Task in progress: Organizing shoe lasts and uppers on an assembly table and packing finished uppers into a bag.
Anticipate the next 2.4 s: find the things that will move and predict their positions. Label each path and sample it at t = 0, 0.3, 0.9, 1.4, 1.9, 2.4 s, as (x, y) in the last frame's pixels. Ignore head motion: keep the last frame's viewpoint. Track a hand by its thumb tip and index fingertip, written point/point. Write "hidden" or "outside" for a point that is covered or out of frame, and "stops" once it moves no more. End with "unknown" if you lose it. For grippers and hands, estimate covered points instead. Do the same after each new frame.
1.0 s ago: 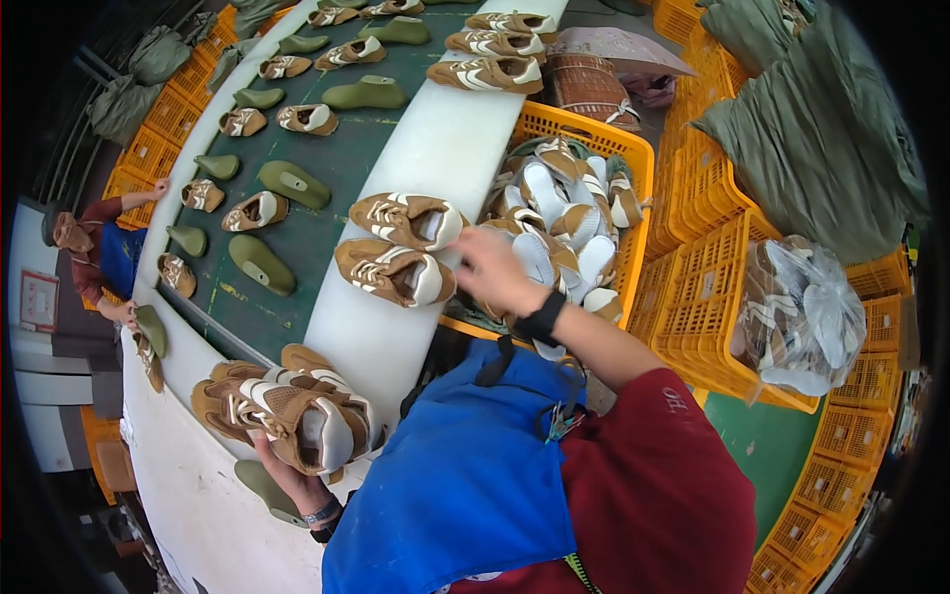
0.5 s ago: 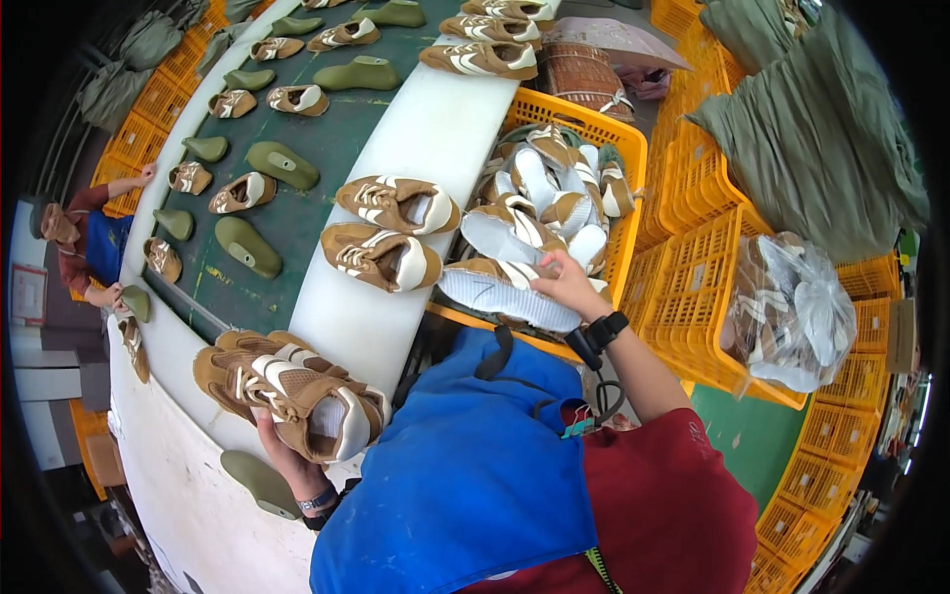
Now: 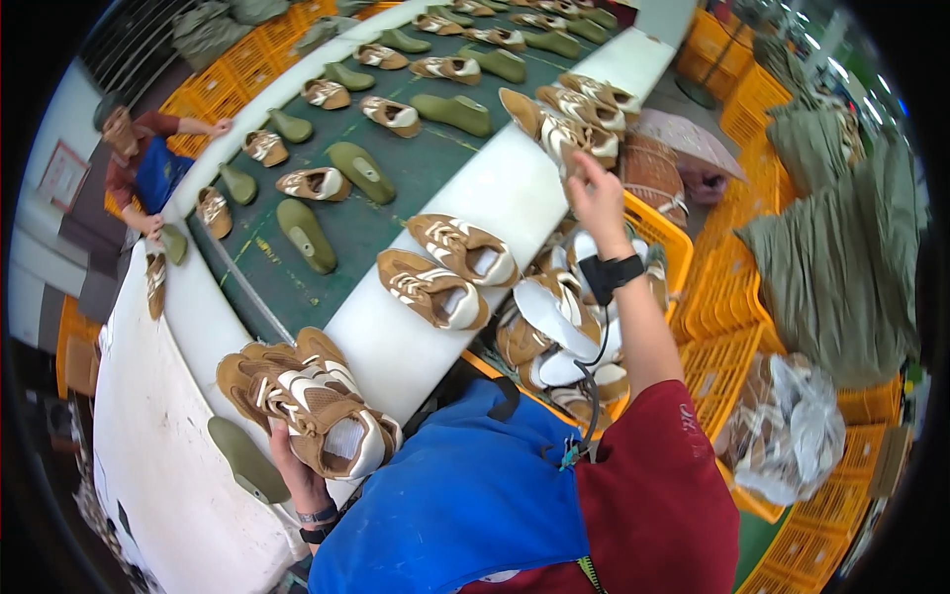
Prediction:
stack of brown and white shoe uppers: (309, 405) (309, 409) (311, 394) (313, 383) (311, 386) (321, 377)
brown and white shoe upper: (546, 131) (486, 215) (496, 219) stops
brown and white shoe upper: (555, 313) (555, 313) (568, 303) (601, 216) (475, 227) (475, 227)
left hand: (275, 421)/(283, 397) (273, 425)/(279, 401) (278, 396)/(291, 374) (283, 385)/(291, 358) (281, 388)/(290, 364) (289, 378)/(296, 351)
right hand: (574, 184)/(571, 166) (515, 243)/(499, 233) (576, 344)/(603, 310) (601, 267)/(607, 261) (544, 236)/(538, 228) (563, 304)/(558, 294)

